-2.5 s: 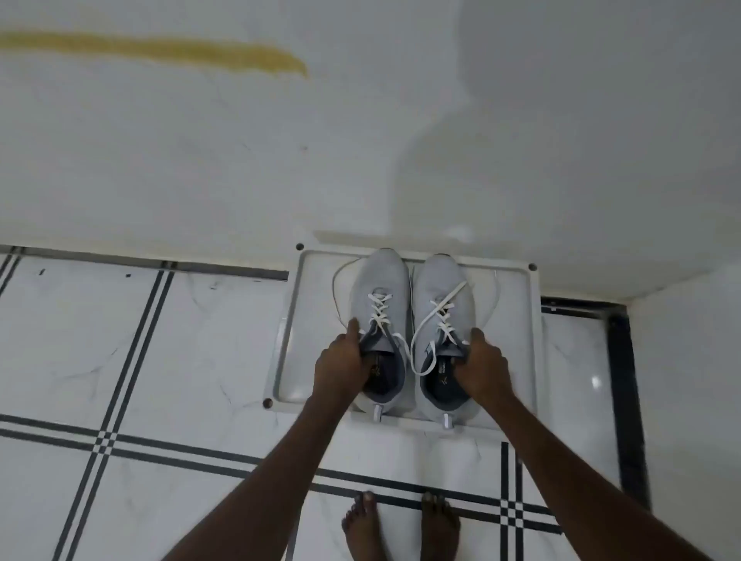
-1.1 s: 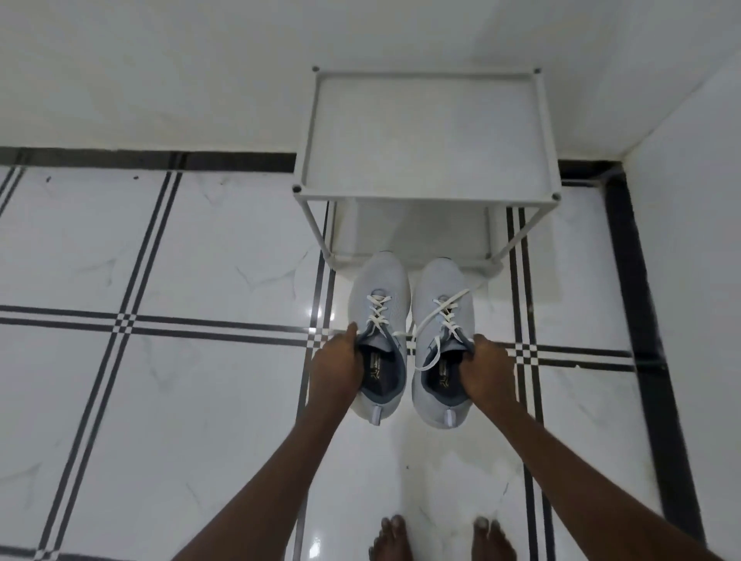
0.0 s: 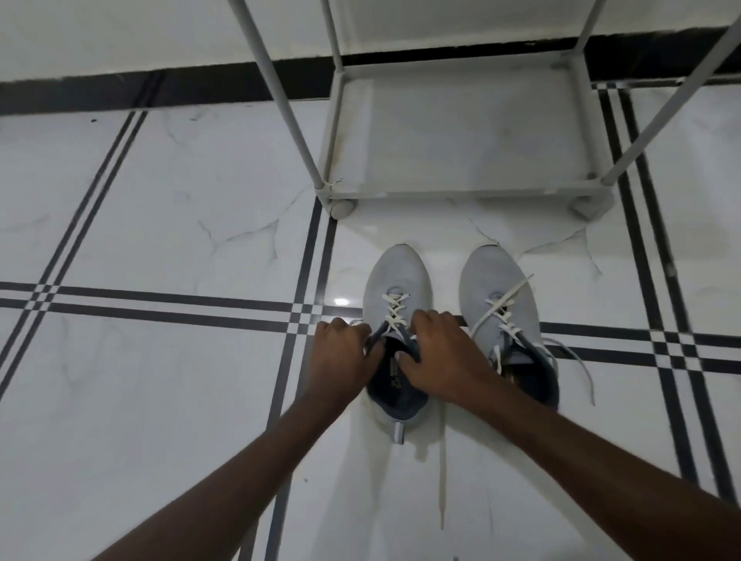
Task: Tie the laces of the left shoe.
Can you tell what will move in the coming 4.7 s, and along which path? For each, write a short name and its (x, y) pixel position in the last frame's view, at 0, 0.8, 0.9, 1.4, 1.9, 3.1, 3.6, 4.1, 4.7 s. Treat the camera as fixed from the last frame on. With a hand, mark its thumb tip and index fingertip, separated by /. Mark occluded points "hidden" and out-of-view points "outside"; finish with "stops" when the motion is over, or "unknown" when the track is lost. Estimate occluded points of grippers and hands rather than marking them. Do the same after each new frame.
grey sneaker with white laces: (397, 335) (362, 345) (362, 345) (362, 348) (358, 349) (358, 347) (360, 343) (354, 337) (352, 344)
left hand: (381, 338)/(361, 354) (331, 340)/(323, 346) (321, 338)/(313, 349) (305, 350)/(302, 357) (326, 284)/(334, 280) (325, 287)/(346, 269) (335, 282)/(338, 256) (310, 328)/(287, 310) (321, 349)/(315, 353)
right hand: (402, 350)/(416, 333) (385, 325)/(399, 342) (394, 326)/(409, 344) (398, 313)/(421, 333) (382, 263)/(393, 265) (359, 343)/(373, 354) (368, 287)/(363, 294) (420, 307)/(422, 317) (371, 326)/(389, 341)

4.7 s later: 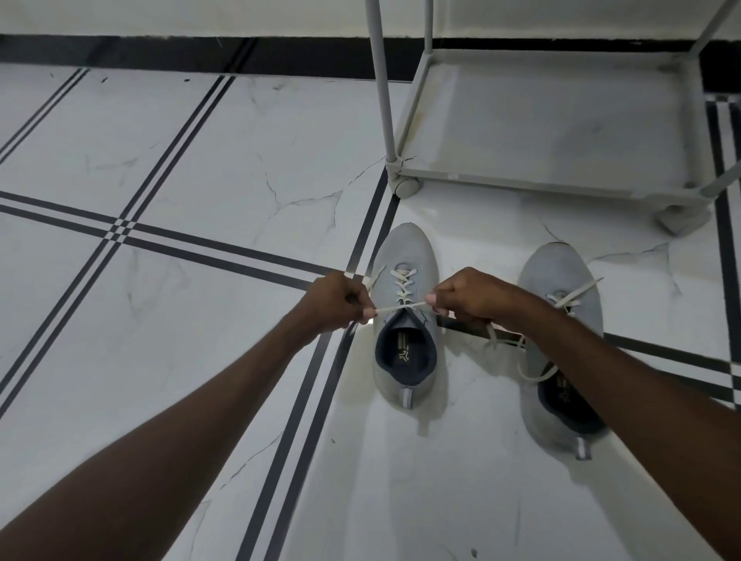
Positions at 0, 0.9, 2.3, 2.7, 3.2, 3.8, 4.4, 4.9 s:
grey sneaker with white laces: (405, 315) (403, 319) (408, 322) (407, 320) (408, 319) (407, 323) (408, 323) (407, 330)
left hand: (373, 315)/(367, 317) (382, 272)/(392, 276) (409, 304)/(402, 304) (397, 299)/(385, 305) (361, 328)/(356, 334) (391, 339)/(376, 330) (389, 319)/(381, 325) (370, 337)/(368, 354)
right hand: (428, 300)/(445, 318) (423, 283)/(413, 285) (424, 297)/(410, 300) (417, 299)/(420, 299) (474, 321)/(464, 315) (431, 316)/(423, 309) (427, 315)/(449, 319) (463, 326)/(450, 330)

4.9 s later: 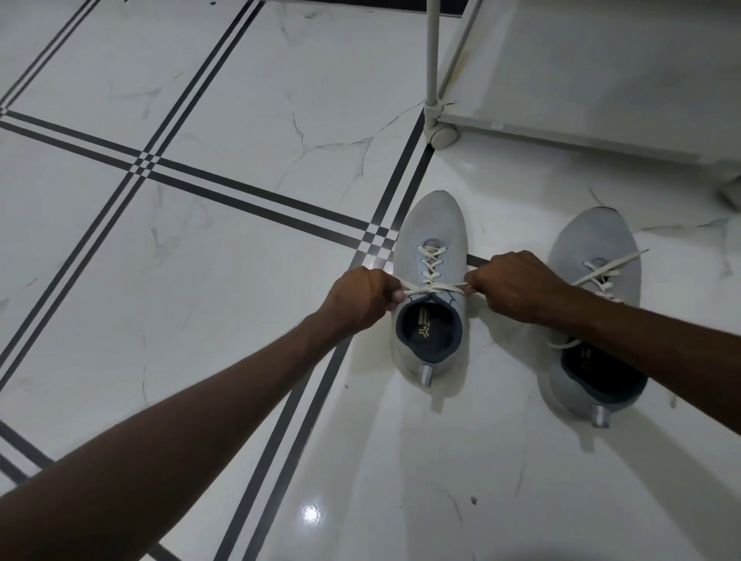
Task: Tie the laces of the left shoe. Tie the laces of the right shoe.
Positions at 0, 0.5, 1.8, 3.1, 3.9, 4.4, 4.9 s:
grey sneaker with white laces: (431, 286) (431, 286) (449, 290) stops
grey sneaker with white laces: (597, 310) (597, 310) (606, 317) (605, 324) (632, 322) (633, 319) (621, 316)
left hand: (392, 289)/(389, 306) (433, 289)/(415, 280) (604, 328)/(602, 287) (529, 294)/(516, 314) (679, 282)/(686, 288) (638, 252)/(642, 246) (622, 260)/(649, 249)
right hand: (490, 287)/(474, 290) (441, 282)/(444, 277) (623, 309)/(639, 323) (650, 332)/(675, 357) (695, 242)/(691, 244) (685, 279)/(698, 317) (636, 265)/(609, 272)

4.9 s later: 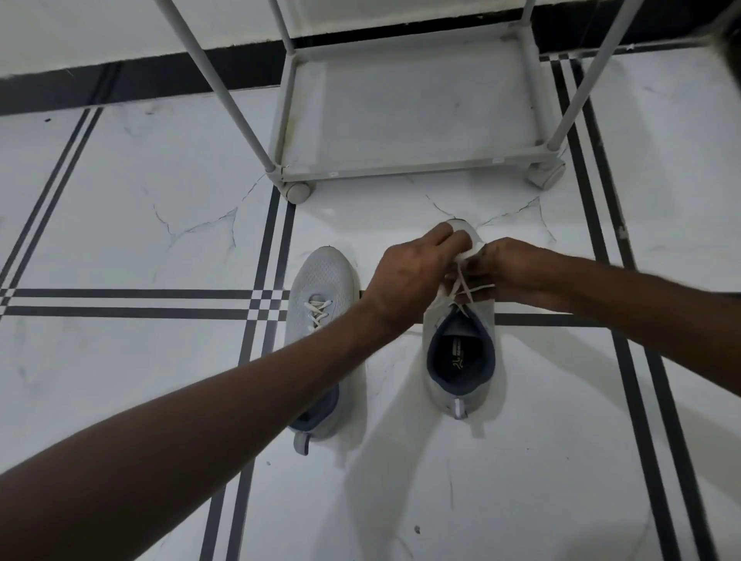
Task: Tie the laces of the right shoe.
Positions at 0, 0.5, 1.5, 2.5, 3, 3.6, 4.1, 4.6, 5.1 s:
grey sneaker with white laces: (460, 315) (452, 311) (456, 314) (452, 309) (452, 310) (453, 309) (454, 309) (450, 309) (439, 310)
left hand: (445, 267)/(458, 253) (378, 295)/(367, 286) (414, 321)/(409, 339) (446, 285)/(463, 274) (453, 278)/(464, 284) (455, 289)/(459, 287) (426, 289)/(418, 291) (389, 313)/(394, 318) (383, 295)/(384, 284)
right hand: (457, 268)/(444, 278) (525, 292)/(548, 302) (486, 308)/(510, 322) (470, 270)/(453, 270) (460, 277)/(451, 268) (475, 282)/(464, 286) (485, 281)/(488, 285) (515, 306)/(505, 306) (497, 297)/(485, 281)

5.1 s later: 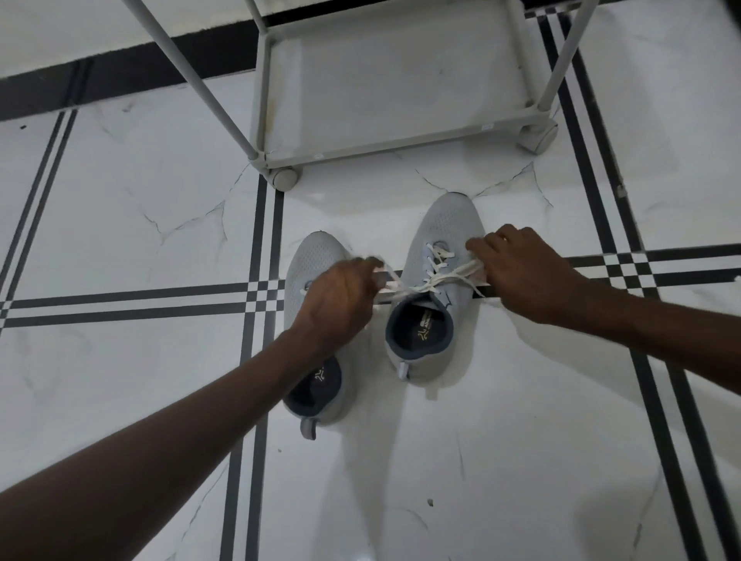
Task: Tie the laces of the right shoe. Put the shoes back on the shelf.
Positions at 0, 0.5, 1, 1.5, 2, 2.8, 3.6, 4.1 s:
grey sneaker with white laces: (315, 329) (315, 329) (315, 329) (317, 326) (341, 284) hidden outside outside
grey sneaker with white laces: (435, 286) (435, 287) (433, 301) (433, 301) (430, 268) hidden outside outside
left hand: (377, 275)/(378, 265) (419, 288)/(412, 277) (419, 297)/(400, 303) (318, 374)/(297, 330) (319, 330)/(314, 283) unknown
right hand: (494, 268)/(481, 253) (445, 281)/(449, 276) (447, 285)/(456, 282) (432, 332)/(455, 306) (460, 312)/(468, 296) unknown

